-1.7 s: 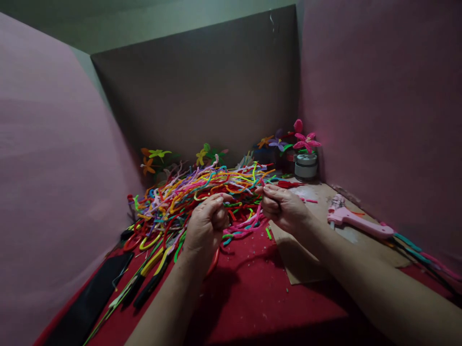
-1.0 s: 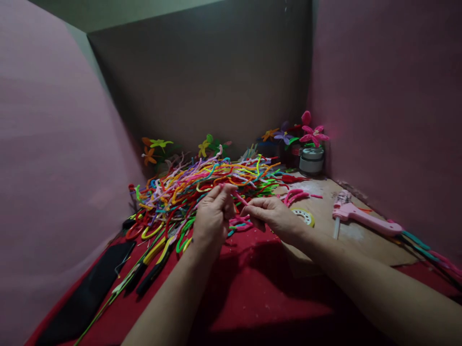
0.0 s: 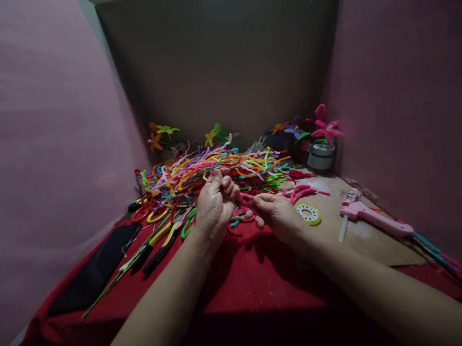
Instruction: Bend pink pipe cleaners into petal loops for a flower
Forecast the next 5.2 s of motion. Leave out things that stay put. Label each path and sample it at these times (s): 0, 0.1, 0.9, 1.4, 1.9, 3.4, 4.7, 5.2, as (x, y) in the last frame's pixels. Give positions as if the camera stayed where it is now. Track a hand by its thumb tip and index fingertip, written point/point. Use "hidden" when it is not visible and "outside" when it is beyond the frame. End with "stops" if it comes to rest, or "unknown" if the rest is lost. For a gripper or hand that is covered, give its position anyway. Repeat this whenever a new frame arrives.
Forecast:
pink pipe cleaner: (244, 199) (244, 199) (249, 183) (248, 192) (247, 189) (240, 184) (243, 182) (241, 185)
left hand: (218, 167)/(224, 175) (217, 166)/(224, 175) (245, 181)/(247, 179) (250, 183)/(252, 190) (253, 186)/(253, 192) (249, 184)/(245, 195) (258, 191)/(252, 201) (256, 192)/(250, 202)
right hand: (253, 198)/(248, 207) (253, 198)/(248, 205) (257, 200)/(258, 208) (255, 207)/(254, 213) (256, 202)/(252, 205) (255, 203)/(253, 208) (257, 204)/(253, 209) (252, 206)/(253, 217)

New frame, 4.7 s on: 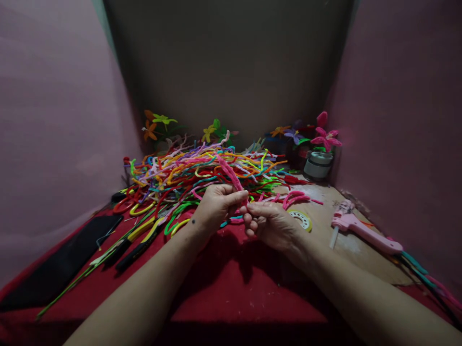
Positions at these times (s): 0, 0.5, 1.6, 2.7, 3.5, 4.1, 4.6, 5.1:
pink pipe cleaner: (235, 183) (232, 185) (234, 188) (245, 192) (239, 198) (250, 202) (255, 194) (248, 198)
left hand: (249, 193)/(242, 203) (248, 194)/(240, 204) (246, 192)/(239, 195) (248, 196)/(249, 197) (247, 212)/(242, 217) (249, 200)/(253, 200) (254, 202)/(248, 209) (249, 199)/(248, 203)
right hand: (247, 207)/(243, 212) (241, 209)/(242, 221) (245, 210)/(245, 216) (249, 207)/(253, 214) (252, 212)/(247, 217) (257, 200)/(252, 203) (258, 207)/(252, 212) (253, 200)/(251, 206)

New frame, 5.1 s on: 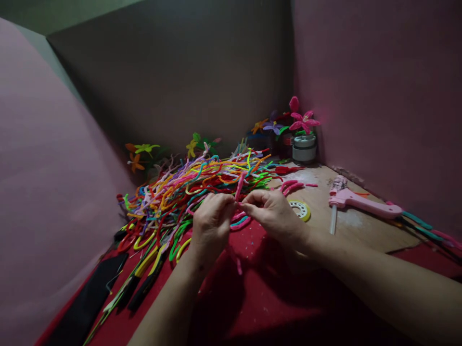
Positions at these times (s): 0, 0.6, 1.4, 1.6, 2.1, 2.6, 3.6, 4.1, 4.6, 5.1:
pink pipe cleaner: (237, 205) (234, 215) (231, 230) (233, 227) (242, 216) (238, 213) (238, 214) stops
left hand: (237, 206)/(238, 209) (240, 212)/(233, 219) (239, 212)/(236, 220) (240, 210)/(236, 218) (243, 209)/(238, 213) (234, 204)/(233, 211) (236, 202)/(234, 215) (235, 207)/(234, 214) (235, 204)/(237, 207) (236, 206)/(233, 216)
right hand: (241, 205)/(242, 212) (242, 215)/(241, 220) (241, 219)/(245, 225) (243, 219)/(247, 225) (241, 216)/(243, 224) (236, 223)/(244, 231) (235, 224)/(239, 235) stops

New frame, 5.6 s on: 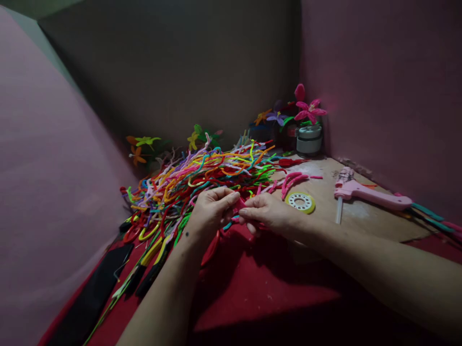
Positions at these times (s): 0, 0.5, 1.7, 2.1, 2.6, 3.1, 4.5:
pink pipe cleaner: (238, 206) (236, 210) (241, 206) (242, 206) (248, 192) (251, 188) (250, 200)
left hand: (240, 193)/(238, 204) (239, 196)/(235, 207) (239, 194)/(233, 205) (242, 194)/(237, 203) (240, 196)/(241, 190) (250, 204)/(256, 206) (247, 211)/(245, 216)
right hand: (240, 214)/(242, 226) (236, 218)/(246, 230) (239, 217)/(247, 223) (239, 214)/(243, 223) (247, 196)/(257, 202) (249, 193)/(252, 192) (251, 207)/(258, 210)

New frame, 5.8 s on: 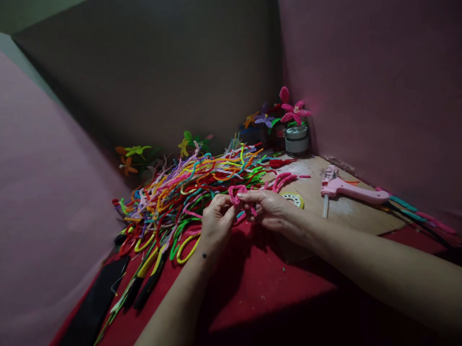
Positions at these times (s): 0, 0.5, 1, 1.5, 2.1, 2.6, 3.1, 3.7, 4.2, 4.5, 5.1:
pink pipe cleaner: (238, 194) (245, 199) (244, 198) (245, 203) (241, 199) (236, 195) (235, 194) (237, 194) (235, 192) (237, 195) (242, 202)
left hand: (239, 204)/(240, 206) (237, 221)/(242, 226) (244, 211)/(240, 207) (244, 204)/(241, 214) (238, 203)/(236, 209) (238, 203)/(235, 208) (239, 204)/(237, 206) (240, 204)/(237, 201) (237, 204)/(235, 203) (238, 205)/(236, 208) (246, 207)/(242, 212)
right hand: (238, 197)/(242, 200) (242, 199)/(245, 200) (241, 197)/(245, 199) (240, 193)/(243, 198) (238, 198)/(241, 205) (237, 195)/(240, 197) (237, 200)/(237, 204) (238, 197)/(243, 204) (236, 197)/(241, 206) (236, 201)/(245, 209) (239, 191)/(239, 197)

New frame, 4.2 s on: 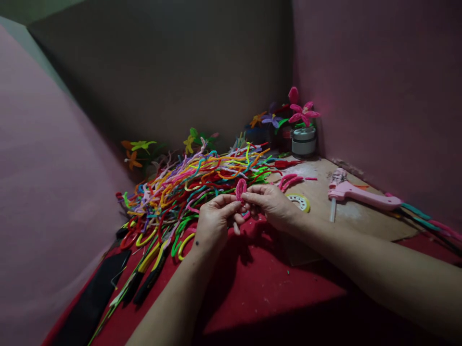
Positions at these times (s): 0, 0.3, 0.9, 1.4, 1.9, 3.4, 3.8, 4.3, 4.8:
pink pipe cleaner: (241, 190) (243, 193) (248, 200) (248, 200) (249, 201) (251, 202) (246, 192) (239, 201) (236, 207)
left hand: (243, 202)/(240, 202) (244, 203)/(241, 207) (252, 205)/(248, 211) (251, 207)/(247, 216) (253, 210)/(246, 219) (255, 212)/(248, 218) (251, 207)/(246, 214) (241, 201)/(243, 200) (235, 198)/(237, 205)
right hand: (242, 195)/(247, 204) (242, 199)/(250, 208) (246, 189)/(245, 195) (246, 186)/(246, 196) (248, 190)/(254, 199) (248, 188)/(252, 196) (243, 194)/(247, 206) (232, 215)/(244, 226) (235, 214)/(241, 225)

